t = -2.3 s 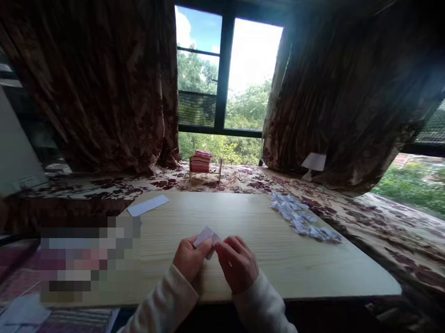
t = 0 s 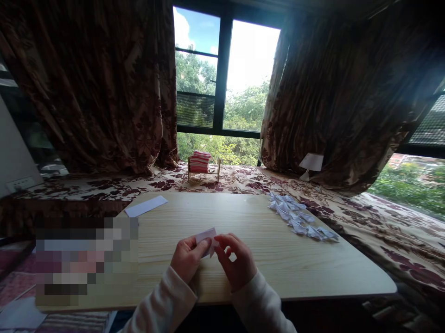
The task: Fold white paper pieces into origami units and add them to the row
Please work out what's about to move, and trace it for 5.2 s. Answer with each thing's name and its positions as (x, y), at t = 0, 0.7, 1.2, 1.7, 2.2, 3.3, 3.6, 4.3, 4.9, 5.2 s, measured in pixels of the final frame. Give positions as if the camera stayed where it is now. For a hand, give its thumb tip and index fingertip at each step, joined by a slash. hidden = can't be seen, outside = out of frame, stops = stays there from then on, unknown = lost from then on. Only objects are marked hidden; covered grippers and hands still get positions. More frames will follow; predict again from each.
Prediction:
left hand: (213, 239)/(217, 241) (214, 242)/(217, 248) (213, 244)/(218, 253) (216, 248)/(219, 258) (216, 248)/(219, 257) (218, 245)/(219, 254) (220, 249)/(219, 260) (213, 238)/(216, 241) (218, 246)/(219, 250) (213, 238)/(215, 240)
right hand: (219, 248)/(214, 241) (220, 244)/(218, 249) (221, 243)/(220, 250) (222, 244)/(220, 249) (222, 244)/(220, 250) (221, 243)/(221, 253) (220, 243)/(221, 255) (216, 246)/(220, 259) (219, 245)/(221, 257) (222, 239)/(220, 253)

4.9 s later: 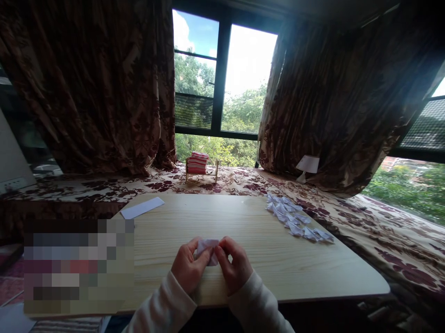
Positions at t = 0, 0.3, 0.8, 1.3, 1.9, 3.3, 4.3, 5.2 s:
left hand: (215, 248)/(216, 253) (210, 240)/(212, 242) (213, 244)/(213, 254) (210, 240)/(213, 250) (209, 238)/(213, 238) (212, 251)/(219, 244) (214, 248)/(219, 244) (209, 243)/(208, 256)
right hand: (216, 247)/(218, 259) (219, 241)/(217, 255) (224, 239)/(218, 242) (219, 244)/(215, 240) (213, 253)/(212, 238) (219, 252)/(217, 240) (219, 247)/(219, 248) (219, 249)/(213, 250)

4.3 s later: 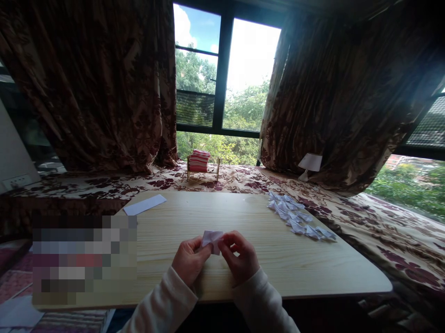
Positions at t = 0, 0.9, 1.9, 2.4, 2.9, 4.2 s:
folded white origami paper: (212, 240) (209, 237) (207, 238) (208, 237) (212, 252) (205, 240)
left hand: (216, 244)/(221, 241) (211, 240)/(210, 252) (213, 240)/(214, 245) (213, 240)/(216, 239) (220, 252)/(218, 257) (209, 236)/(213, 238)
right hand: (221, 244)/(221, 245) (221, 246)/(215, 246) (220, 246)/(212, 246) (219, 243)/(217, 248) (221, 245)/(221, 256) (217, 252)/(211, 237)

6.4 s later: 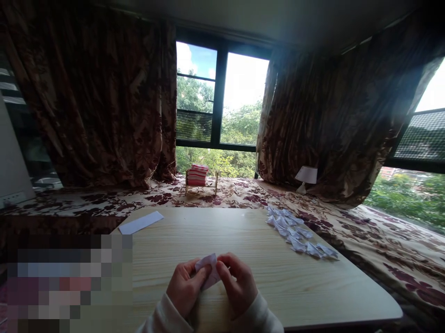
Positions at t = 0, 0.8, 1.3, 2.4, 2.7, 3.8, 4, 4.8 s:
folded white origami paper: (209, 269) (208, 273) (211, 275) (218, 267) (213, 273) (208, 266) stops
left hand: (216, 265)/(220, 268) (221, 270)/(222, 279) (221, 271)/(218, 288) (218, 268)/(223, 269) (218, 268)/(223, 273) (213, 264)/(218, 264) (213, 264)/(218, 265) (213, 267)/(218, 270)
right hand: (219, 262)/(214, 267) (213, 269)/(215, 278) (217, 266)/(218, 277) (225, 258)/(223, 267) (218, 264)/(218, 274) (218, 268)/(216, 260) (218, 268)/(217, 261) (218, 270)/(216, 268)

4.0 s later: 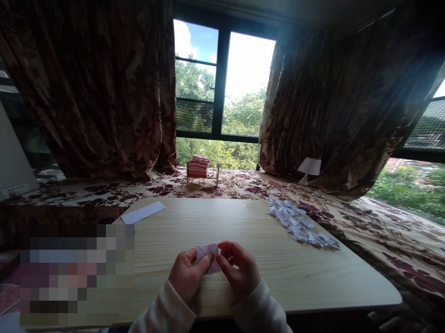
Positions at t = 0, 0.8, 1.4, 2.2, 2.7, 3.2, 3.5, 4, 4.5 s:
left hand: (214, 253)/(219, 253) (214, 256)/(219, 258) (214, 256)/(214, 267) (212, 251)/(212, 263) (212, 253)/(216, 259) (215, 257)/(219, 261) (211, 250)/(215, 262) (212, 249)/(213, 256) (217, 256)/(220, 254)
right hand: (219, 257)/(218, 249) (219, 258)/(217, 256) (222, 259)/(215, 264) (221, 259)/(212, 264) (219, 253)/(218, 264) (218, 258)/(221, 269) (218, 255)/(220, 267) (220, 252)/(220, 264) (221, 252)/(220, 261)

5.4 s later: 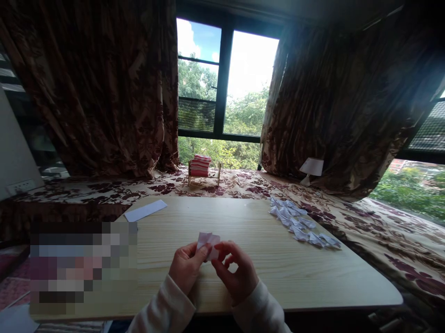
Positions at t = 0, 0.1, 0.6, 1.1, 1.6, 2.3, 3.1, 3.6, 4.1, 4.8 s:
folded white origami paper: (209, 245) (208, 246) (208, 246) (210, 248) (213, 250) (212, 253) (216, 249) (213, 248) (216, 253) (209, 252)
left hand: (214, 245)/(216, 250) (211, 245)/(214, 251) (213, 245)/(216, 251) (216, 247)/(220, 244) (219, 252)/(222, 247) (218, 254)/(223, 252) (220, 254)/(223, 255) (216, 252)/(216, 255) (216, 251)/(218, 260) (213, 247)/(217, 253)
right hand: (216, 263)/(214, 251) (218, 264)/(214, 249) (219, 257)/(215, 254) (221, 252)/(220, 260) (221, 253)/(221, 261) (220, 254)/(225, 268) (221, 252)/(225, 265) (219, 253)/(220, 265) (223, 249)/(224, 267) (227, 248)/(221, 251)

